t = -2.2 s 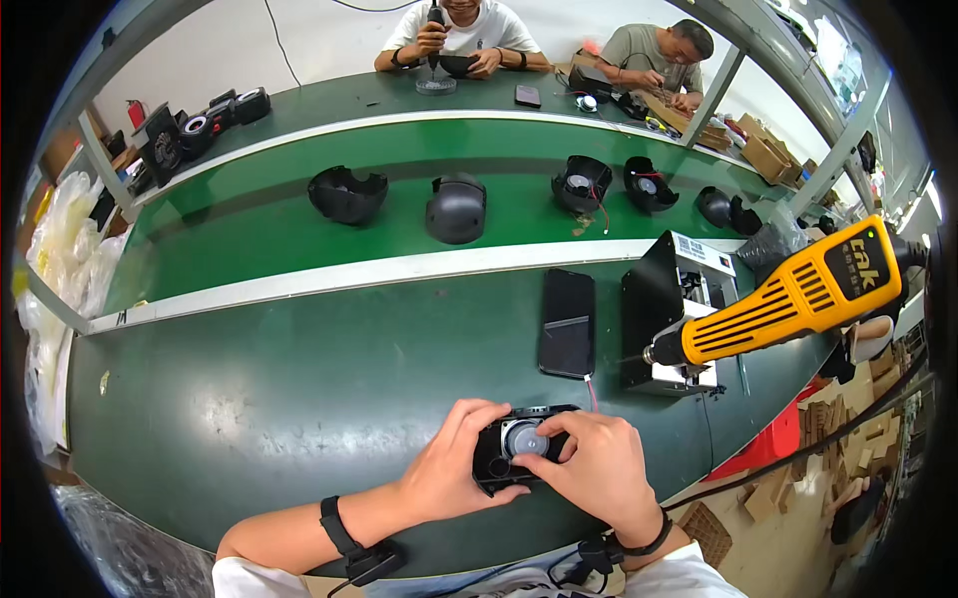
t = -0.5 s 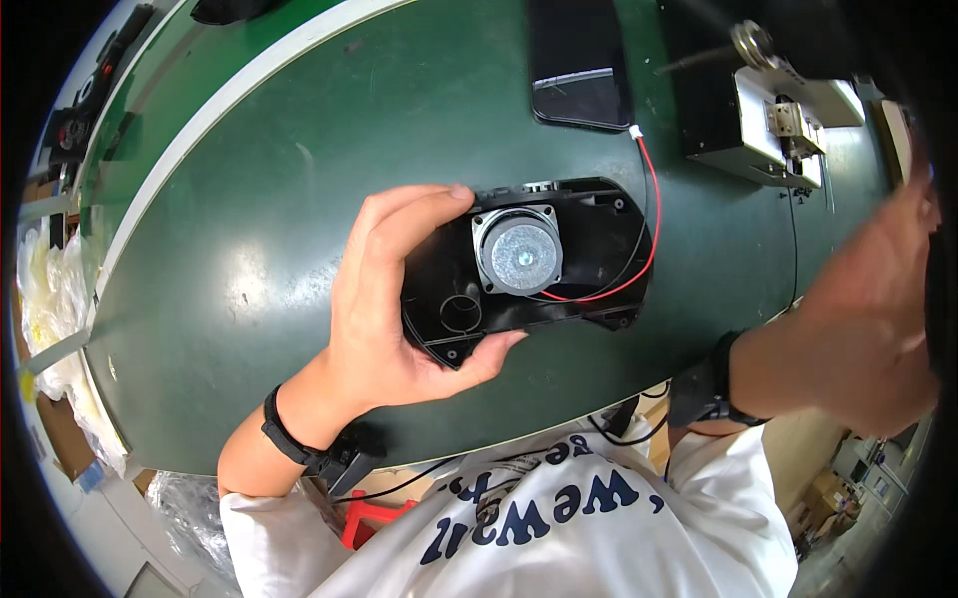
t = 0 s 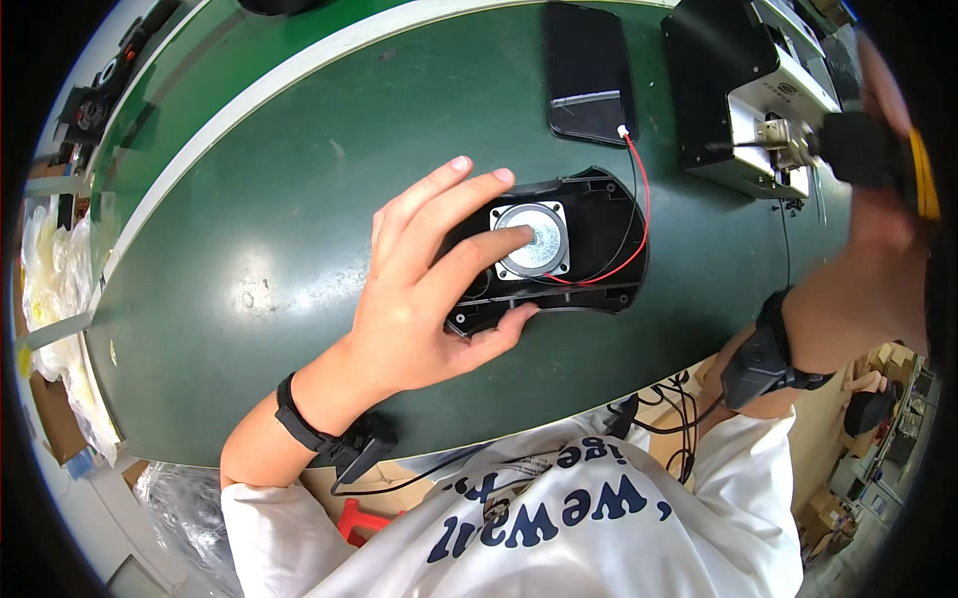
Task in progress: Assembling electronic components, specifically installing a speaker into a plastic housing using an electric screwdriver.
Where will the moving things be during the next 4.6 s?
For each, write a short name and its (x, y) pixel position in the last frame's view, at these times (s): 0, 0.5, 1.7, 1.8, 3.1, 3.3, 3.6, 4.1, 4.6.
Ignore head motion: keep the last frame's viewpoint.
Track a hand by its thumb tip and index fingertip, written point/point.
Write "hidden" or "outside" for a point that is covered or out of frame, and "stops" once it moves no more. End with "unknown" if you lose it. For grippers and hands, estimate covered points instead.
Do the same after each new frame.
black plastic speaker housing: (542, 251) (542, 252) (567, 259) stops
small silver speaker with red wire: (530, 239) (543, 247) (571, 254) (570, 255) (582, 249) stops
yellow electric screwdriver: hidden hidden (894, 304) (891, 299) (876, 260) (869, 255) (858, 253) (858, 266) (854, 276)
left hand: (524, 312)/(535, 246) (525, 337)/(550, 279) (542, 311)/(559, 290) (543, 310)/(559, 291) (553, 321)/(565, 298) stops

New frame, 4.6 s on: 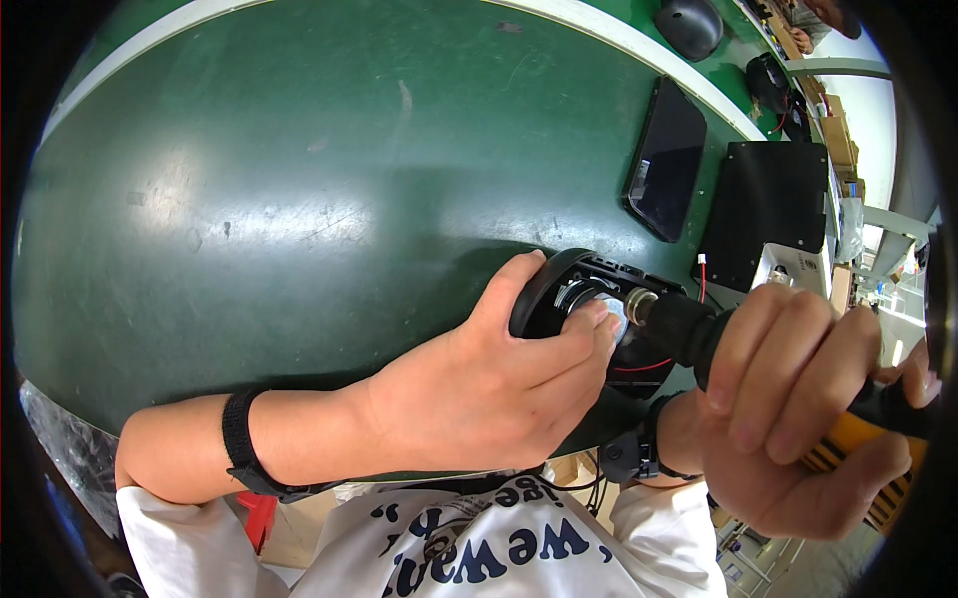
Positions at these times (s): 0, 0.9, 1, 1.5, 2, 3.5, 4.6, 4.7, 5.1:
yellow electric screwdriver: (816, 404) (811, 373) (812, 357) (806, 360) (808, 368) (818, 402) (818, 418) (818, 415) (817, 432)

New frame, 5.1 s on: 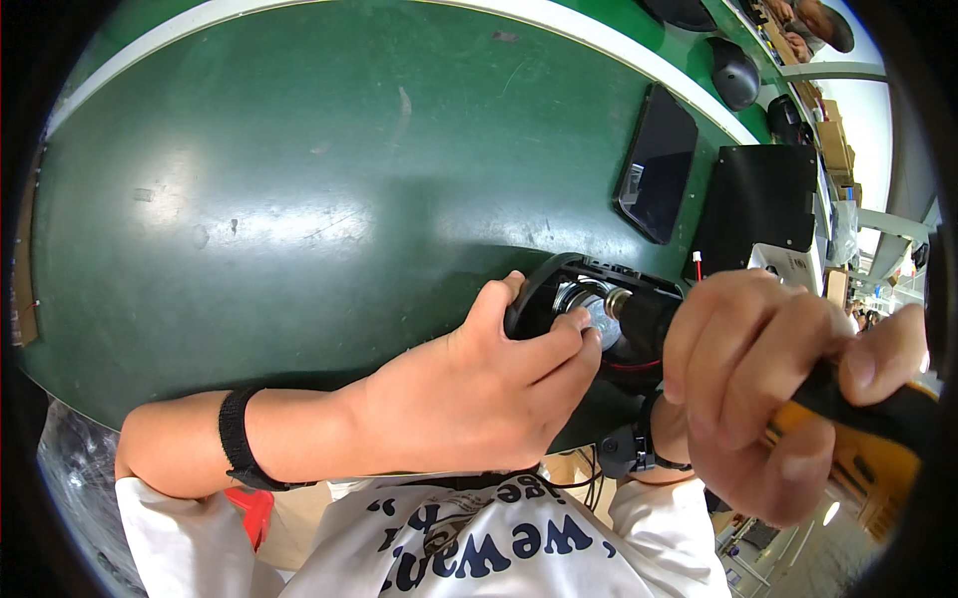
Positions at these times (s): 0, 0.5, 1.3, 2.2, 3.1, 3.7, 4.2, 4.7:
black plastic speaker housing: (591, 315) (731, 395) (711, 377) (685, 354) (679, 327) (673, 313) (672, 319) (677, 327)
small silver speaker with red wire: (594, 317) (730, 396) (713, 377) (687, 351) (680, 325) (675, 311) (673, 318) (677, 326)
yellow electric screwdriver: (793, 404) (870, 440) (835, 470) (795, 439) (796, 440) (792, 432) (782, 425) (784, 435)
left hand: (528, 391)/(548, 368) (520, 362)/(565, 355) (525, 362)/(560, 352) (530, 365)/(572, 348) (538, 362)/(568, 346) stops

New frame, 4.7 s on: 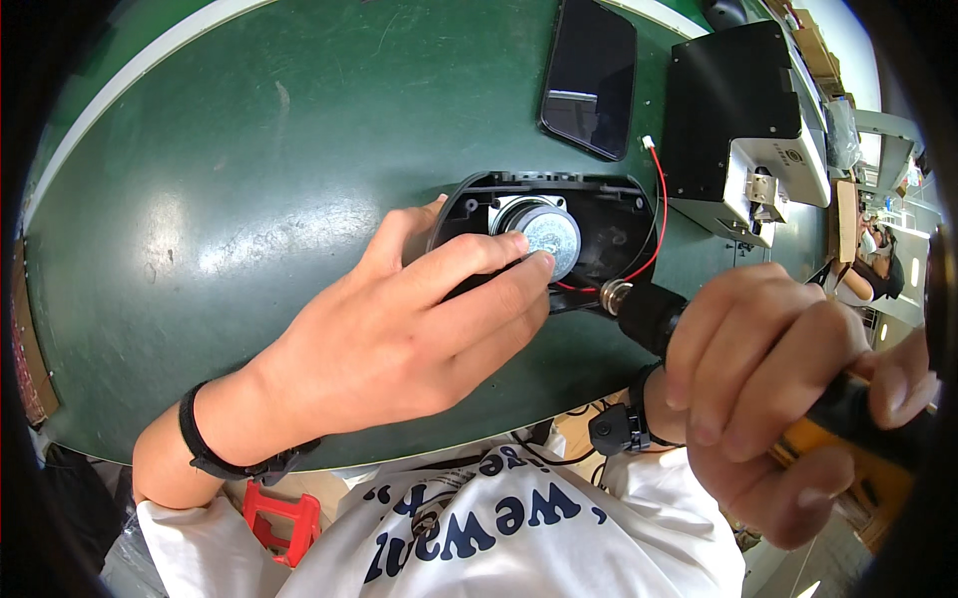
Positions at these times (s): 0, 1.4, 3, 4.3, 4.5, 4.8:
black plastic speaker housing: (543, 241) (464, 72) hidden hidden hidden hidden
small silver speaker with red wire: (540, 239) (467, 50) hidden hidden hidden hidden
yellow electric screwdriver: (793, 401) (919, 251) hidden (837, 301) (851, 270) (880, 295)
left hand: (483, 329)/(518, 295) (404, 161)/(429, 89) (534, 201)/(500, 193) (519, 270)/(525, 254) (512, 255)/(517, 250) (507, 256)/(507, 243)
right hand: (787, 527)/(897, 395) (859, 250)/(846, 136) (887, 269)/(815, 102) (693, 402)/(670, 188) (709, 388)/(693, 179) (766, 389)/(742, 194)

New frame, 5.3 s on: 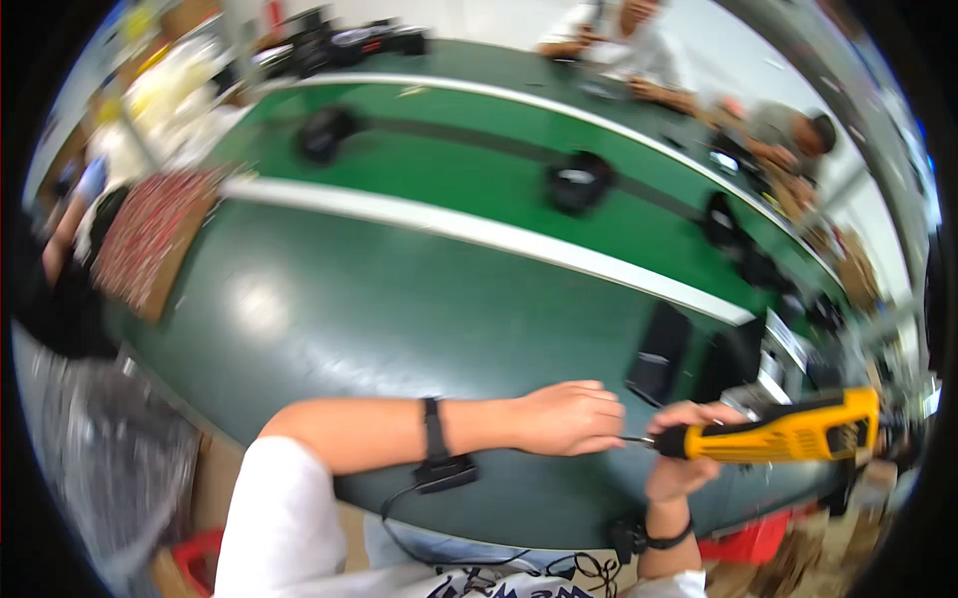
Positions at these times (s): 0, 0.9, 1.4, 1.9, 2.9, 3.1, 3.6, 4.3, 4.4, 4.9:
yellow electric screwdriver: (771, 434) (773, 423) (759, 426) (727, 375) (766, 417) (752, 422) (745, 427) stops
left hand: (613, 448)/(600, 436) (586, 435)/(581, 426) (592, 442)/(616, 424) (583, 431)/(574, 423) (578, 412)/(587, 403) (595, 438)/(616, 421) (597, 435)/(604, 430) (596, 440)/(609, 433) (599, 434)/(610, 431) (597, 427)/(604, 432)
right hand: (708, 470)/(702, 403) (707, 462)/(700, 387) (705, 464)/(698, 392) (652, 448)/(654, 377) (721, 448)/(702, 378) (716, 457)/(693, 380) (706, 460)/(692, 384) (716, 486)/(692, 385) (717, 486)/(693, 385) (709, 458)/(693, 380)

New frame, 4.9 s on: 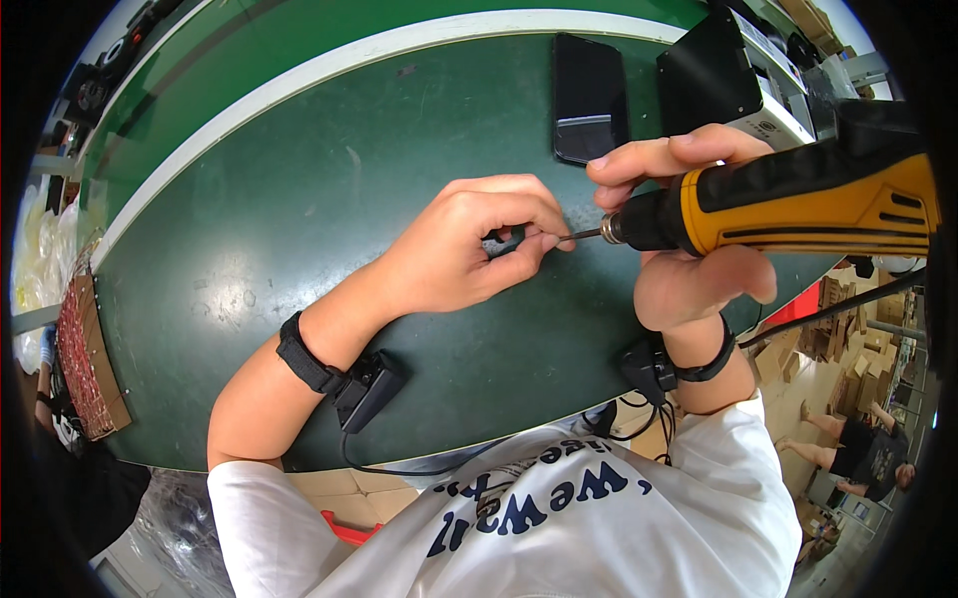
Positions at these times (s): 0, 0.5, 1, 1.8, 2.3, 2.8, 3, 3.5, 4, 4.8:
yellow electric screwdriver: (798, 203) (802, 201) (799, 202) (815, 191) (803, 157) (805, 163) (803, 165) (812, 162) (849, 49) hidden
left hand: (539, 239)/(552, 244) (525, 228)/(539, 223) (539, 246)/(556, 240) (532, 252)/(545, 249) (532, 246)/(547, 242) (532, 247)/(539, 248) (524, 210)/(514, 222) (545, 199)/(516, 214) (445, 159)/(430, 172) (336, 207)/(335, 202)
right hand: (754, 289)/(660, 118) (781, 326)/(671, 124) (780, 332)/(667, 128) (706, 290)/(634, 164) (707, 275)/(631, 147) (706, 280)/(631, 154) (700, 280)/(631, 156) (708, 263)/(644, 141) (686, 64)/outside unknown

